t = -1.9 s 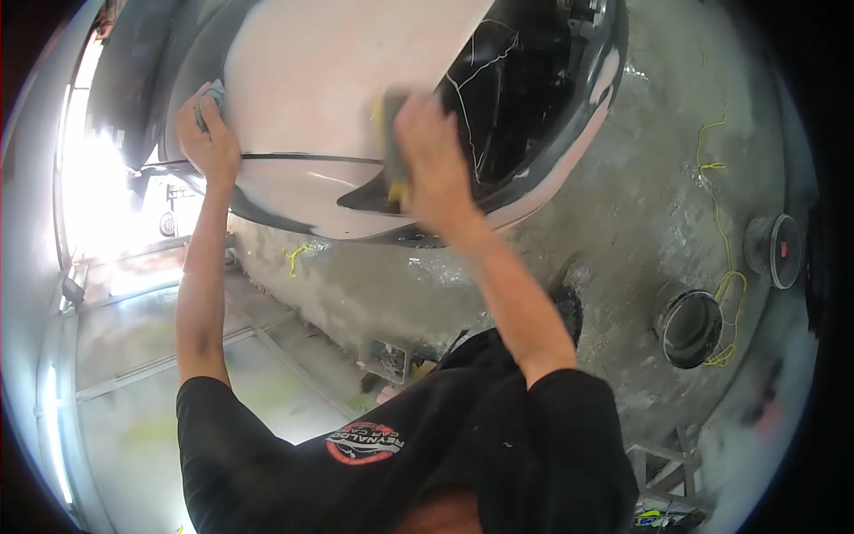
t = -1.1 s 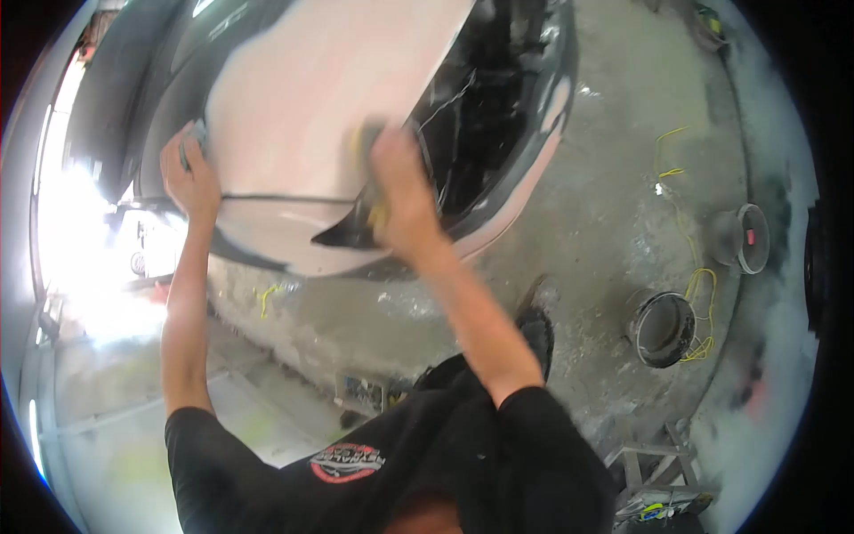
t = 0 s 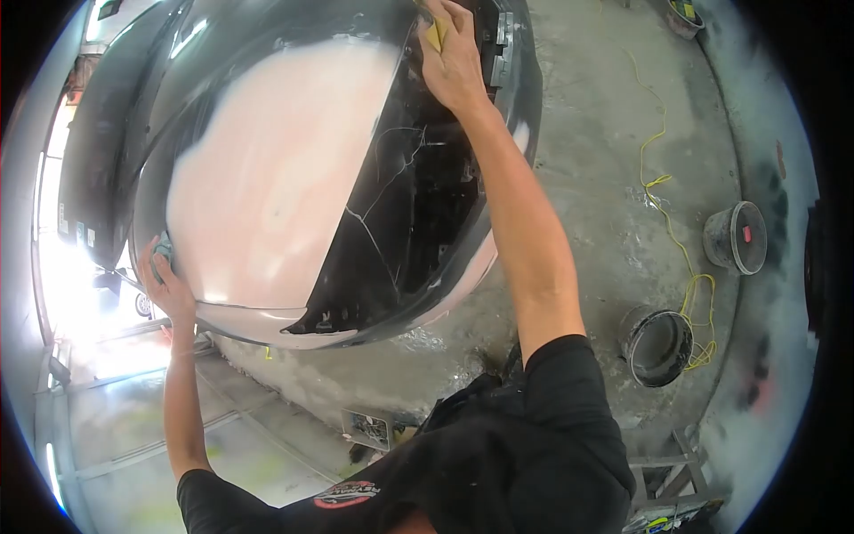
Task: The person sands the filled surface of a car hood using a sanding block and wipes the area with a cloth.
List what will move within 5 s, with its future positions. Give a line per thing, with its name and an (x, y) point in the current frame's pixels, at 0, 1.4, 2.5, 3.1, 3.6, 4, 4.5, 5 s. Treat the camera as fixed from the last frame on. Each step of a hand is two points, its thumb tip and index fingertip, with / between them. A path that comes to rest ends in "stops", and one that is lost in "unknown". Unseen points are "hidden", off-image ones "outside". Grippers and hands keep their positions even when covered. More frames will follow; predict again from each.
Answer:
sanding block with yellow-backed sandpaper: (431, 24) (373, 89) (411, 105) (276, 182) (239, 219) (236, 199) (217, 252) (185, 273)
teal cloth: (161, 252) (163, 253) (162, 254) (162, 254) (159, 255) (138, 239) (140, 246) (136, 249)
left hand: (156, 253)/(155, 240) (158, 254)/(155, 242) (157, 253)/(155, 241) (156, 254)/(155, 240) (153, 253)/(152, 240) (130, 240)/(130, 230) (129, 244)/(129, 235) (126, 246)/(126, 237)
right hand: (416, 29)/outside (359, 121)/(370, 59) (402, 119)/(391, 63) (279, 240)/(267, 189) (248, 244)/(230, 193) (248, 238)/(231, 180) (232, 274)/(198, 231) (199, 297)/(173, 258)

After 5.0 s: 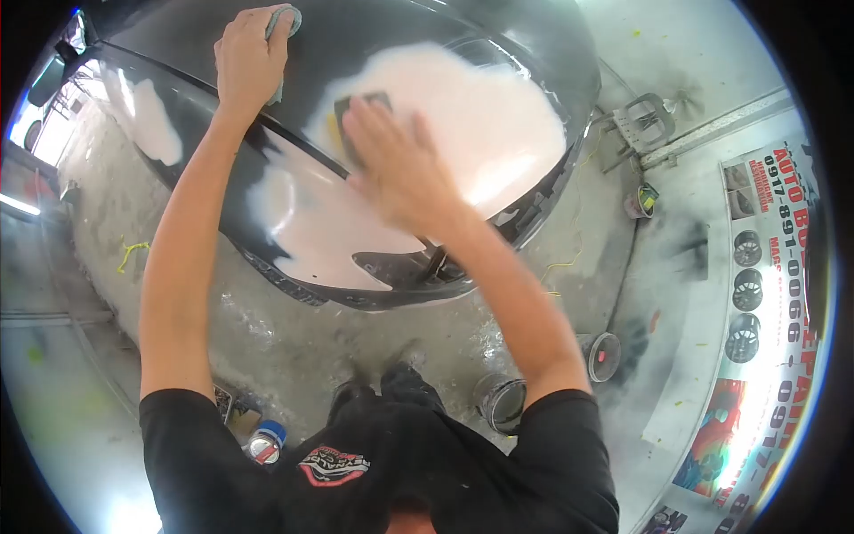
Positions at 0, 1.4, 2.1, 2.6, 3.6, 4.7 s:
sanding block with yellow-backed sandpaper: (360, 123) (470, 48) (546, 127) (575, 124) (583, 129) (447, 233)
left hand: (288, 13)/(284, 6) (297, 14)/(291, 9) (295, 16)/(292, 11) (292, 16)/(288, 12) (271, 18)/(261, 11) (292, 17)/(285, 10)
right hand: (347, 158)/(359, 95) (453, 66)/(469, 43) (538, 143)/(547, 122) (565, 137)/(571, 125) (567, 127)/(581, 120) (435, 250)/(466, 213)

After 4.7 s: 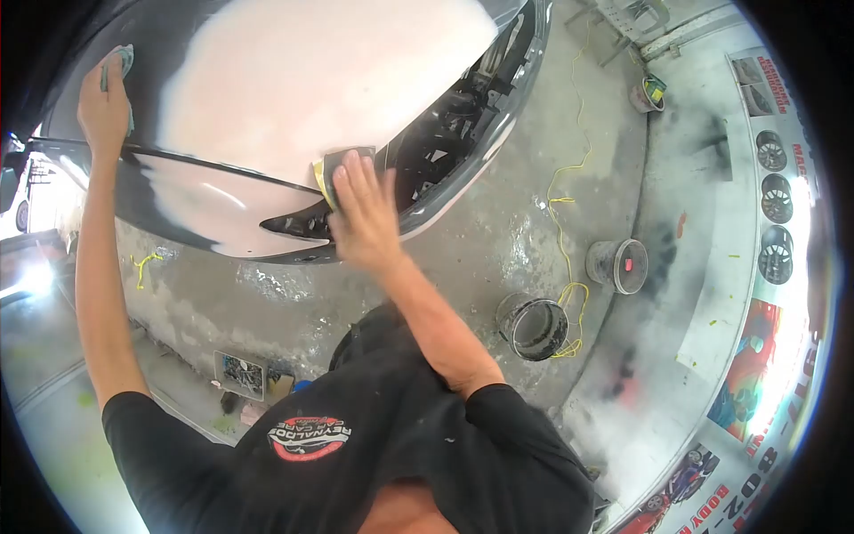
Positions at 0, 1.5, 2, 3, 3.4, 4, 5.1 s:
sanding block with yellow-backed sandpaper: (343, 175) (336, 72) (269, 103) (221, 27) (240, 25) outside (495, 11)
teal cloth: (121, 67) (120, 70) (124, 125) (108, 74) (113, 74) (118, 66) (207, 31)
left hand: (116, 58)/(118, 50) (114, 60)/(115, 49) (103, 69)/(107, 62) (105, 64)/(109, 55) (106, 61)/(112, 53) (109, 61)/(115, 51) (206, 31)/(195, 25)
right hand: (339, 196)/(356, 145) (309, 121)/(332, 56) (258, 166)/(236, 101) (200, 62)/(212, 9) (237, 34)/outside (413, 12)/outside (483, 40)/(489, 5)

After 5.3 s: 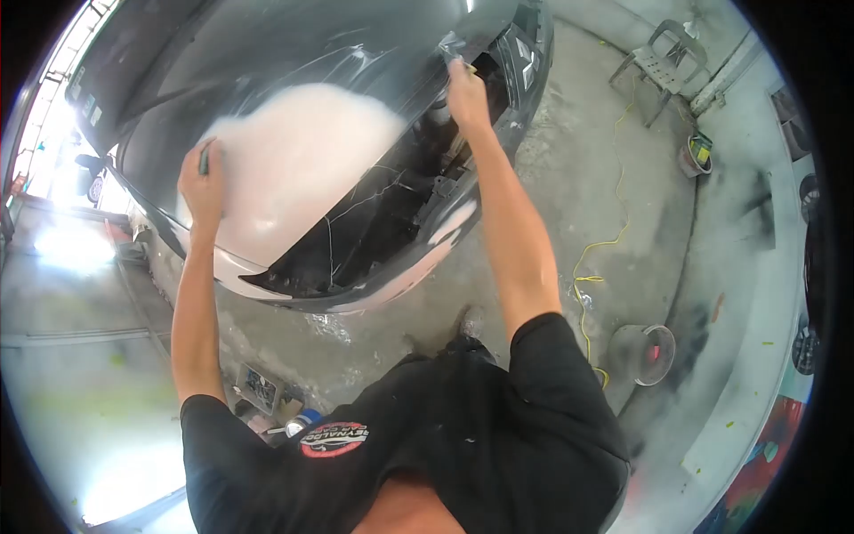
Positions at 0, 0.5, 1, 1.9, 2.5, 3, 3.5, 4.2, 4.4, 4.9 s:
sanding block with yellow-backed sandpaper: (456, 64) (371, 154) (395, 200) (465, 231) (345, 124) (352, 107) (360, 50) (339, 84) (275, 71) (303, 74)
teal cloth: (205, 158) (317, 181) (233, 163) (222, 141) (225, 131) (205, 124) (194, 128) (189, 129) (193, 125) (197, 119)
left hand: (222, 147)/(217, 140) (348, 178)/(343, 168) (256, 159)/(243, 127) (409, 168)/(414, 111) (235, 129)/(216, 105) (208, 116)/(205, 102) stops
right hand: (456, 68)/(450, 65) (401, 157)/(397, 156) (410, 187)/(411, 164) (488, 222)/(468, 209) (330, 149)/(340, 108) (344, 130)/(351, 90) (345, 72)/(352, 42) (323, 107)/(325, 77) (275, 90)/(274, 69) (302, 90)/(306, 67)

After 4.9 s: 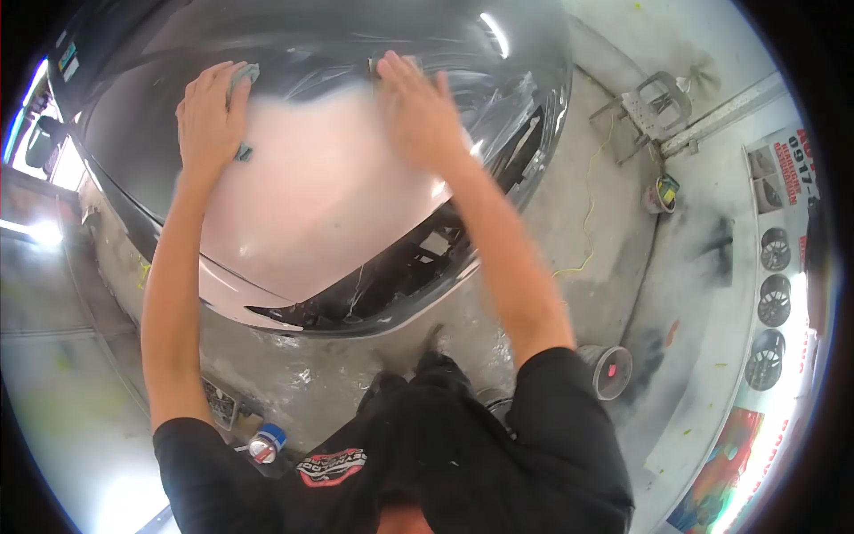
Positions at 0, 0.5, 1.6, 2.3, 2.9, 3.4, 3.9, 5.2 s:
sanding block with yellow-backed sandpaper: (390, 69) (485, 43) (452, 60) (510, 65) (480, 147) (488, 157) (526, 122) (461, 51)
right hand: (386, 89)/(393, 62) (460, 60)/(470, 44) (431, 76)/(445, 53) (499, 79)/(503, 62) (482, 150)/(492, 125) (483, 171)/(496, 144) (509, 136)/(519, 115) (438, 69)/(457, 41)

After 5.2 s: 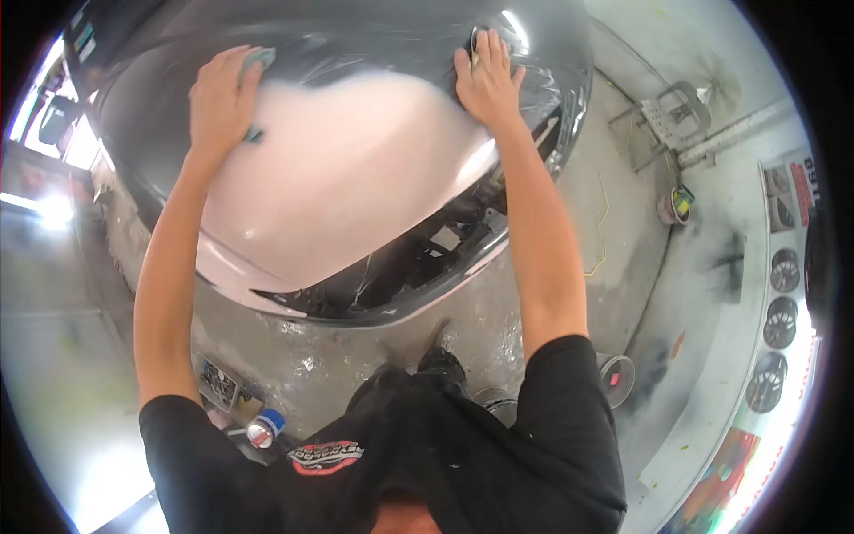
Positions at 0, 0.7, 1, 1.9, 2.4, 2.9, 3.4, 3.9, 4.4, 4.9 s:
sanding block with yellow-backed sandpaper: (479, 45) (479, 87) (276, 55) (263, 36) (281, 31) (230, 43) (244, 56) (440, 43) (472, 111) (492, 147)
teal cloth: (258, 69) (215, 87) (213, 86) (213, 85) (211, 88) (167, 116) stops
left hand: (253, 67)/(255, 50) (207, 85)/(207, 70) (206, 87)/(205, 72) (208, 86)/(206, 73) (202, 90)/(202, 75) (160, 116)/(159, 102) (159, 113)/(161, 100) stops
right hand: (455, 62)/(476, 35) (453, 96)/(458, 71) (277, 79)/(286, 54) (266, 53)/(269, 45) (272, 50)/(284, 38) (220, 75)/(233, 51) (233, 87)/(243, 48) (424, 61)/(443, 33) (456, 124)/(486, 90) (485, 155)/(512, 124)

